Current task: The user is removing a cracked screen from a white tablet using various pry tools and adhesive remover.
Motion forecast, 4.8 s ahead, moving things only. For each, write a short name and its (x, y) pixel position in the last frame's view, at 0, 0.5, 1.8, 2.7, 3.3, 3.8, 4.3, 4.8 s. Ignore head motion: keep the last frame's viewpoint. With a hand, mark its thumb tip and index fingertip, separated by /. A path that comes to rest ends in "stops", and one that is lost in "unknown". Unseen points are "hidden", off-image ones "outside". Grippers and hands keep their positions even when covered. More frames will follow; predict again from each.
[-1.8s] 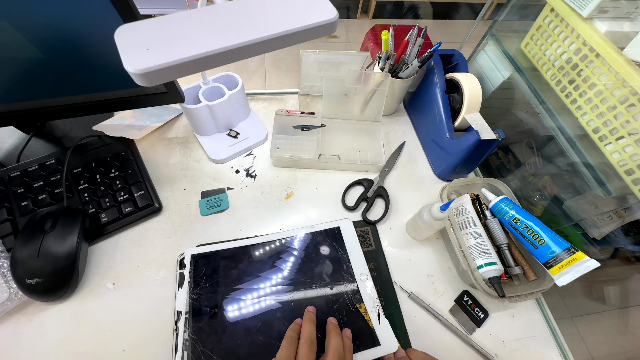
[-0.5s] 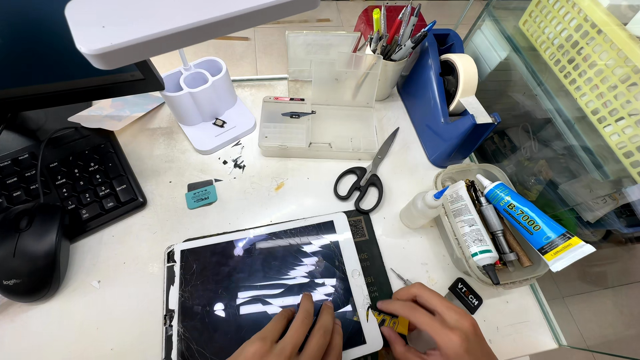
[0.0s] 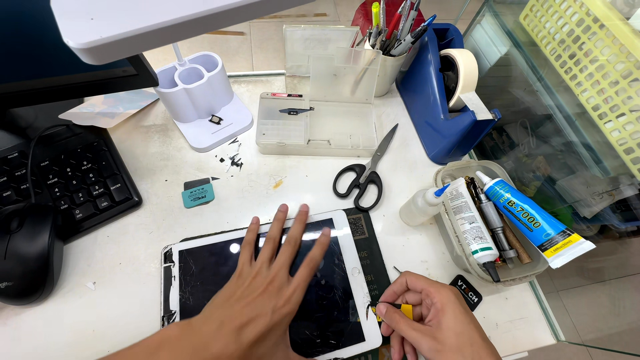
thin pry blade with yellow sleeve: (397, 311) (394, 300) (397, 299) (398, 296) (398, 298) (392, 289) (398, 314) (404, 314)
left hand: outside/(328, 230) (308, 353)/(331, 233) (310, 335)/(329, 231) outside/(325, 230) outside/(319, 231) outside/(327, 236) (310, 333)/(327, 237) (315, 321)/(326, 232)
right hand: (372, 304)/(379, 310) (373, 292)/(377, 299) (365, 290)/(377, 303) (373, 285)/(377, 299) (372, 289)/(376, 305) (367, 283)/(369, 294) (378, 304)/(376, 310) (387, 305)/(388, 318)

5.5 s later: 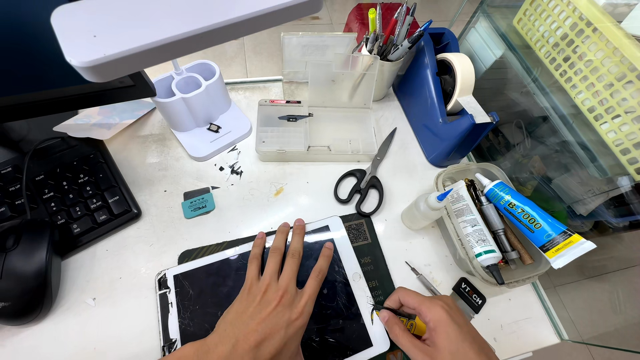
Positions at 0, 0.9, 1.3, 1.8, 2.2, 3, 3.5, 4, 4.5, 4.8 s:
white tablet with cracked screen: (268, 302) (271, 308) (271, 319) (256, 331) (329, 343) hidden outside outside outside outside
thin pry blade with yellow sleeve: (405, 321) (401, 315) (379, 308) (391, 302) (548, 266) (469, 268) (419, 274) (432, 267) (434, 255) (431, 263)
left hand: (314, 339)/(330, 243) (330, 342)/(300, 212) (308, 304)/(285, 233) (304, 294)/(269, 252) (319, 329)/(284, 258) unknown
right hand: (378, 311)/(387, 320) (375, 304)/(375, 317) (368, 339)/(393, 288) (382, 335)/(404, 286) (558, 332)/(604, 318) (516, 342)/(483, 346) (443, 327)/(455, 324) (476, 323)/(448, 286) (461, 321)/(436, 281) (479, 351)/(438, 307)

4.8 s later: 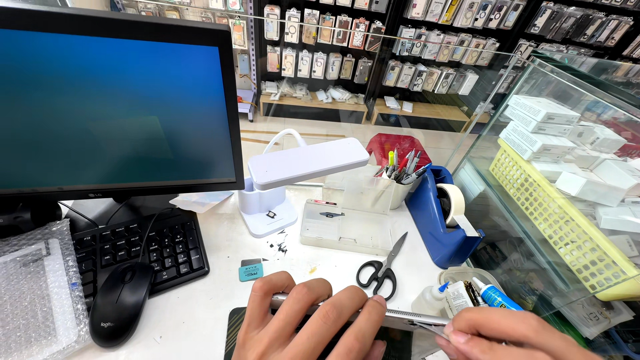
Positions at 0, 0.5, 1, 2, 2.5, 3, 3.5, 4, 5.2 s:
white tablet with cracked screen: (360, 335) (361, 349) (358, 348) (360, 355) (364, 359) (361, 354) (358, 357) outside (370, 352)
thin pry blade with yellow sleeve: (433, 329) (422, 326) (432, 334) (430, 328) (422, 329) (418, 333) (433, 330) (459, 350) hidden
left hand: (379, 322)/(375, 301) (382, 328)/(379, 306) (378, 335)/(380, 306) (372, 346)/(381, 310) (380, 352)/(385, 313) (376, 331)/(381, 308) (359, 339)/(379, 311) (351, 340)/(379, 320) (372, 334)/(383, 307)
right hand: outside/(433, 336) (442, 328)/(432, 329) (442, 356)/(434, 334) (447, 341)/(441, 338) (450, 335)/(443, 330) (450, 345)/(441, 338) (472, 350)/(448, 328) outside/(461, 346) (450, 353)/(472, 346)

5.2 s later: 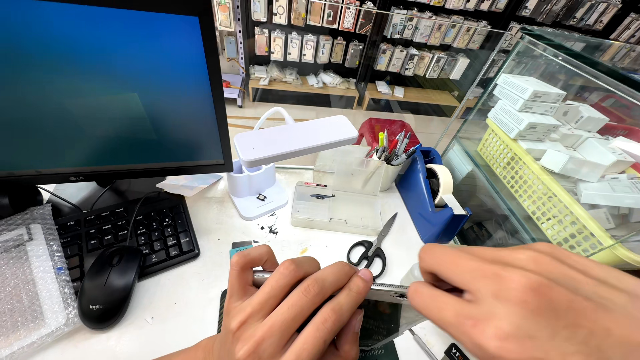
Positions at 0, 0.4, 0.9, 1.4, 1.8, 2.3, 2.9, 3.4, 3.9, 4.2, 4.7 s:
white tablet with cracked screen: (350, 314) (344, 316) (348, 316) (359, 317) (351, 322) (346, 318) (339, 319) (336, 311) (344, 315) (333, 319) (336, 325)
thin pry blade with yellow sleeve: hidden (424, 301) (434, 301) (445, 302) (444, 315) (437, 309) (413, 321) (426, 316) (442, 310) (428, 308) (432, 312)
left hand: (352, 297)/(365, 272) (349, 297)/(364, 273) (353, 299)/(364, 275) (344, 294)/(367, 277) (398, 326)/(408, 302) (408, 315)/(406, 294) (427, 302)/(405, 305) (410, 296)/(410, 295) (397, 318)/(406, 300) (365, 314)/(365, 276) (359, 308)/(340, 282)
right hand: (433, 318)/(454, 311) (469, 287)/(426, 292) (436, 290)/(429, 301) (456, 300)/(445, 298) (468, 317)/(453, 315) (447, 299)/(452, 299) (406, 329)/(408, 327) (400, 330)/(407, 328) (446, 319)/(456, 294) (433, 310)/(426, 298) (451, 336)/(434, 313)

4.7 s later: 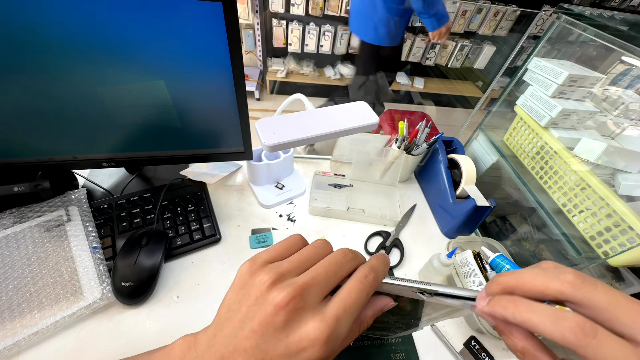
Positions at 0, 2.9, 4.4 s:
thin pry blade with yellow sleeve: (465, 298) (434, 292) hidden
left hand: (393, 290)/(373, 264) (391, 279)/(384, 255) (400, 283)/(382, 263)
right hand: (484, 323)/(468, 298) (469, 304)/(447, 285) unknown

